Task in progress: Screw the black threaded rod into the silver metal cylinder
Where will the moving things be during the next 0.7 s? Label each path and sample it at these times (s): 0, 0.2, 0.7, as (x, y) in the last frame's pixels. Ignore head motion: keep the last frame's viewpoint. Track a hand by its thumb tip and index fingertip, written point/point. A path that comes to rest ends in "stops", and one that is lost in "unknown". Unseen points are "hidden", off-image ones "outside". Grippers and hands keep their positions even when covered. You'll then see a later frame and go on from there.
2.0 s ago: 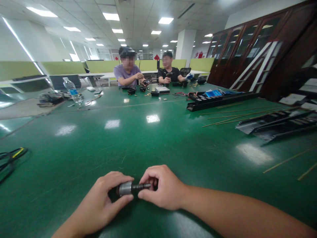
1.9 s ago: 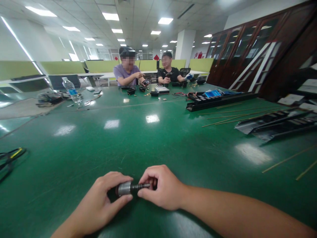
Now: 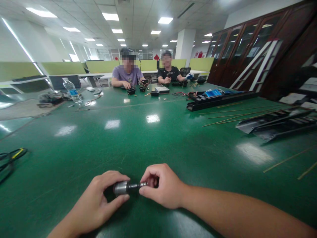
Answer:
silver metal cylinder with black rod: (122, 188) (119, 185) (117, 177)
left hand: (126, 194)/(129, 182) (124, 191)/(126, 179) (121, 182)/(118, 172)

